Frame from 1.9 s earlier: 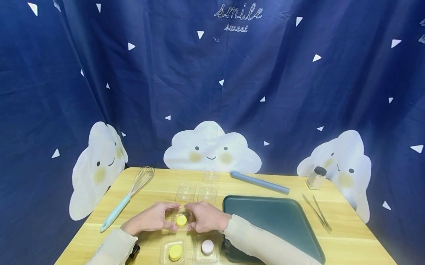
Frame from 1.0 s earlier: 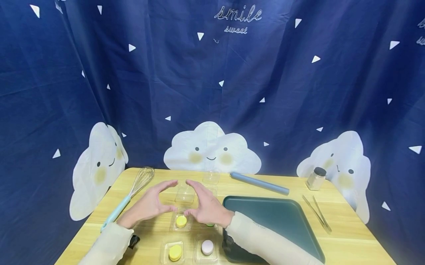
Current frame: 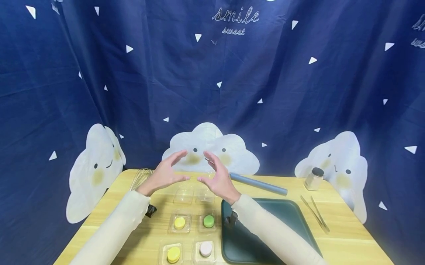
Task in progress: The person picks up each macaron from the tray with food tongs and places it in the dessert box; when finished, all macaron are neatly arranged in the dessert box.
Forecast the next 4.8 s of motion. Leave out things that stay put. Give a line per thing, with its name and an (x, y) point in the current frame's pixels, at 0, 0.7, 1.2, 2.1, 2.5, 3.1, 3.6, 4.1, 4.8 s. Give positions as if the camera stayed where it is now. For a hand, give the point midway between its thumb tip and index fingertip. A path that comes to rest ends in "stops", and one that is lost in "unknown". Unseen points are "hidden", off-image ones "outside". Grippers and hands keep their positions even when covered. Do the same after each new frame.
clear plastic box lid: (209, 178) (209, 178) (209, 178) (208, 178) (208, 178) (208, 176) (211, 164) (199, 165) (197, 167)
left hand: (187, 165) (193, 158) (196, 166) (200, 176) (202, 176) (203, 175) (197, 158) (191, 163) (193, 169)
right hand: (200, 165) (216, 157) (218, 169) (212, 175) (211, 176) (211, 174) (215, 164) (200, 169) (201, 170)

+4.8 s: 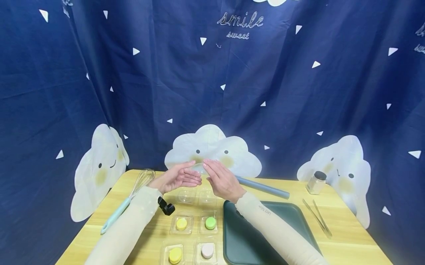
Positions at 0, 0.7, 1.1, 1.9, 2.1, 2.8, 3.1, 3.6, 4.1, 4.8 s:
clear plastic box lid: (201, 168) (206, 172) (209, 180) (208, 193) (209, 197) (210, 217) (210, 220) stops
left hand: (196, 170) (198, 173) (203, 178) (204, 194) (205, 198) (206, 219) (205, 222) stops
right hand: (204, 172) (207, 171) (209, 177) (209, 193) (210, 198) (209, 218) (209, 221) stops

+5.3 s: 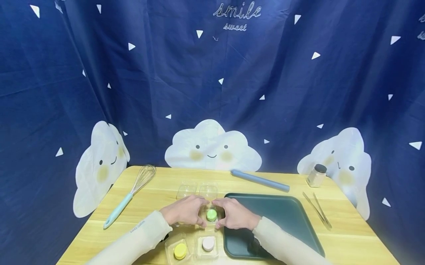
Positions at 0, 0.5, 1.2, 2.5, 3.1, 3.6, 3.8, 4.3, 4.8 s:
clear plastic box lid: (187, 191) (187, 191) (187, 191) (187, 192) (187, 192) (187, 190) (188, 188) (188, 181) (186, 184)
left hand: (207, 216) (199, 196) (182, 176) (181, 190) (183, 192) (183, 190) (183, 188) (178, 172) (181, 186)
right hand: (211, 215) (214, 209) (210, 177) (191, 190) (191, 190) (189, 189) (190, 187) (191, 180) (191, 183)

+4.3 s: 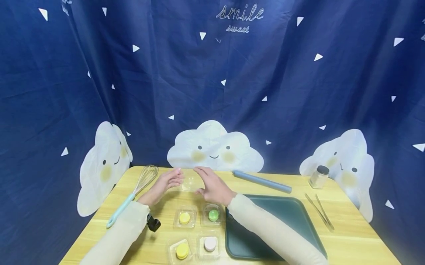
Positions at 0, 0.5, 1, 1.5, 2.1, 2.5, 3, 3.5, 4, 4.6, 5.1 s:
clear plastic box lid: (190, 181) (188, 183) (193, 193) (187, 219) (182, 249) (183, 247) (183, 243) (182, 242) stops
clear dessert box with yellow macaron: (182, 251) (182, 251) (182, 251) (182, 251) (182, 251) (184, 248) (183, 245) (182, 244) stops
left hand: (180, 172) (183, 186) (187, 193) (188, 220) unknown
right hand: (193, 180) (194, 183) (192, 191) (193, 218) (183, 246) (183, 244) (183, 241) stops

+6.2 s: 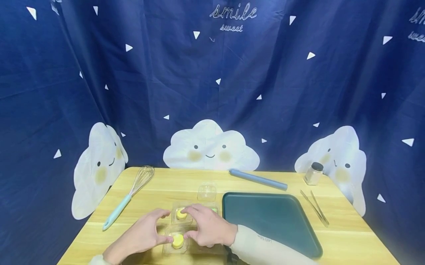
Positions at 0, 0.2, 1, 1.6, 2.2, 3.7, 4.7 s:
clear plastic box lid: (207, 192) (207, 192) (207, 192) (207, 192) (207, 192) (209, 184) (208, 181)
left hand: (171, 226) (172, 216) (187, 175) (196, 167) (201, 187) (205, 183) (204, 181)
right hand: (180, 225) (181, 215) (200, 174) (216, 166) (215, 188) (212, 184) (213, 181)

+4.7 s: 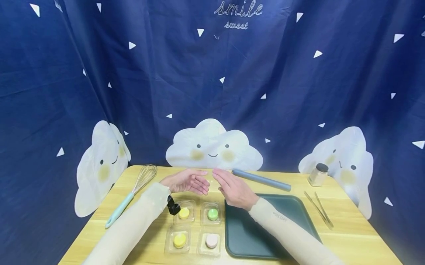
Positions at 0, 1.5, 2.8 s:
clear plastic box lid: (211, 182) (214, 211) (210, 238)
left hand: (207, 181) (212, 211) (208, 243)
right hand: (216, 181) (216, 212) (209, 241)

